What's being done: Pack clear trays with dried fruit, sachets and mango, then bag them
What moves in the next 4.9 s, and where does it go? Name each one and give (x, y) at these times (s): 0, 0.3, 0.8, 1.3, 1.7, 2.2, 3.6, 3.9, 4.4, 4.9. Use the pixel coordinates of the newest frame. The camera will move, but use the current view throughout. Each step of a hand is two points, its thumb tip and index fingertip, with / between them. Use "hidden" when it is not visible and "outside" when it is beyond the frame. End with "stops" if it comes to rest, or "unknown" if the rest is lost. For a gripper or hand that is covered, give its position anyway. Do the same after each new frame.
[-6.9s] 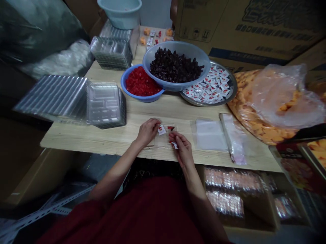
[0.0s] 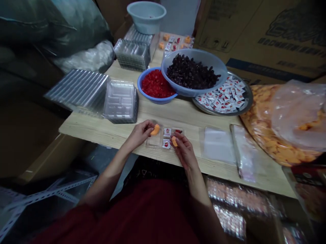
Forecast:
orange mango piece: (174, 141) (175, 144) (175, 146) (175, 145) (172, 139) (152, 125) (156, 136) stops
clear plastic tray lid: hidden hidden hidden hidden hidden hidden (120, 97) (118, 100) (165, 137) (168, 135)
left hand: (155, 129)/(155, 128) (157, 126)/(159, 128) (154, 128)/(158, 125) (156, 123)/(157, 120) (166, 137)/(167, 131) (153, 126)/(152, 121) (131, 115)/(130, 115) (128, 113)/(129, 113) (147, 132)/(147, 129) (152, 132)/(149, 132)
right hand: (176, 138)/(176, 134) (177, 140)/(177, 137) (177, 141)/(175, 139) (177, 141)/(175, 139) (181, 131)/(174, 130) (169, 122)/(168, 118) (171, 141)/(167, 138) (171, 140)/(169, 135) (172, 143)/(173, 136) (185, 137)/(186, 132)

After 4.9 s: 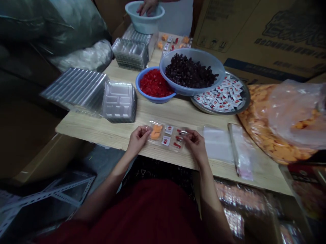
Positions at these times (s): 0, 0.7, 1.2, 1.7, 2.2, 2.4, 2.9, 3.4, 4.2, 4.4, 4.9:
clear compartment tray: (167, 136) (166, 133) (174, 150) (178, 149) (173, 139) (174, 138) (183, 137) (205, 145) (203, 152) (202, 152) (214, 148)
white and red sachet: (169, 129) (168, 127) (176, 143) (178, 142) (170, 132) (170, 131) (179, 130) (198, 139) (198, 145) (197, 146) (208, 143)
white and red sachet: (166, 140) (166, 138) (173, 157) (177, 157) (174, 146) (175, 144) (185, 144) (205, 153) (205, 159) (203, 160) hidden
orange mango piece: (157, 127) (156, 126) (164, 141) (165, 141) (158, 137) (159, 136) (168, 136) (189, 145) (189, 150) (188, 150) (202, 150)
orange mango piece: (155, 135) (156, 134) (160, 150) (160, 154) (154, 148) (155, 148) (163, 145) (177, 155) (180, 160) (179, 161) (192, 160)
clear plastic tray lid: (167, 135) (167, 132) (172, 150) (174, 150) (166, 137) (165, 137) (173, 135) (188, 142) (190, 149) (190, 150) (202, 146)
small clear plastic bag: (218, 144) (218, 144) (218, 144) (218, 144) (218, 144) (217, 141) (211, 143) (215, 142) (214, 145) (214, 143) (211, 144)
left hand: (151, 131)/(148, 131) (153, 128)/(152, 129) (160, 144)/(159, 138) (162, 148)/(164, 143) (158, 143)/(158, 138) (158, 142)/(158, 136) (166, 139)/(166, 134) (182, 148)/(180, 144) (185, 154)/(183, 151) (184, 156)/(183, 153) (197, 154)/(196, 153)
right hand: (184, 137)/(185, 132) (181, 129)/(181, 124) (187, 148)/(190, 139) unknown

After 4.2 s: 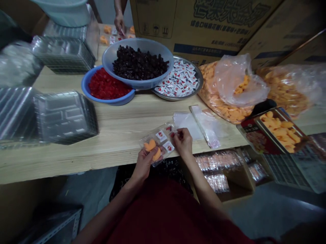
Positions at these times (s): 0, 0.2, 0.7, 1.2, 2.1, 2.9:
clear compartment tray: (163, 142) (163, 143) (172, 135) (181, 128) (181, 127) (187, 126)
white and red sachet: (161, 136) (161, 137) (169, 131) hidden hidden hidden
orange mango piece: (150, 145) (150, 146) (162, 141) (172, 131) (171, 128) (180, 122)
orange mango piece: (157, 155) (156, 156) (167, 150) (176, 139) hidden hidden
clear plastic tray lid: (163, 141) (163, 142) (172, 134) (181, 128) (181, 126) (187, 125)
left hand: (159, 148)/(159, 145) (159, 149)/(159, 147) (170, 143)/(171, 142) (175, 143)/(176, 144) (167, 141)/(167, 138) (176, 133)/(166, 119)
right hand: (176, 135)/(176, 133) (173, 132)/(172, 134) (172, 138)/(170, 140) (181, 140)/(177, 143) (174, 139)/(170, 140) (183, 135)/(178, 126)

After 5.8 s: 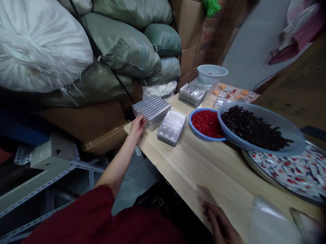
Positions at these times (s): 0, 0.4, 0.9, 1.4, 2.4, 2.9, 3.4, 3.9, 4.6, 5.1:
clear compartment tray: hidden (146, 116) (136, 120) (197, 169) (212, 184) (228, 185) stops
left hand: (144, 114)/(143, 117) (145, 115)/(143, 117) (135, 120)/(135, 124) (180, 172)/(179, 177) (206, 132)/(207, 128) (221, 112)/(220, 114) (248, 127)/(248, 126) (236, 134)/(238, 131) (242, 125)/(243, 125) (229, 185)/(228, 187)

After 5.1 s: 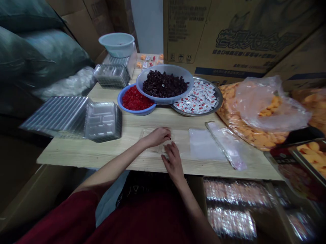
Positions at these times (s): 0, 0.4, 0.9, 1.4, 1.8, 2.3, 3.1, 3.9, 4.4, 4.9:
red and dark dried fruit pieces: hidden hidden hidden (145, 74) (156, 86) (151, 83) (169, 143) stops
red dried fruit piece: hidden hidden hidden hidden hidden hidden hidden hidden (135, 98) (145, 115)
left hand: (170, 137)/(171, 140) (145, 102)/(145, 102) (136, 99)/(136, 99) (146, 72)/(147, 76) (156, 87)/(156, 87) (155, 83)/(153, 81) (168, 144)/(170, 146) (143, 105)/(141, 103) (139, 101)/(137, 98) (149, 116)/(147, 116)
right hand: (165, 156)/(164, 146) (165, 156)/(164, 146) (165, 156)/(163, 148) (165, 156)/(164, 147) (165, 156)/(163, 147) (165, 156)/(164, 148) (166, 155)/(165, 151) (166, 155)/(164, 153) (166, 155)/(165, 153) (169, 155)/(168, 151)

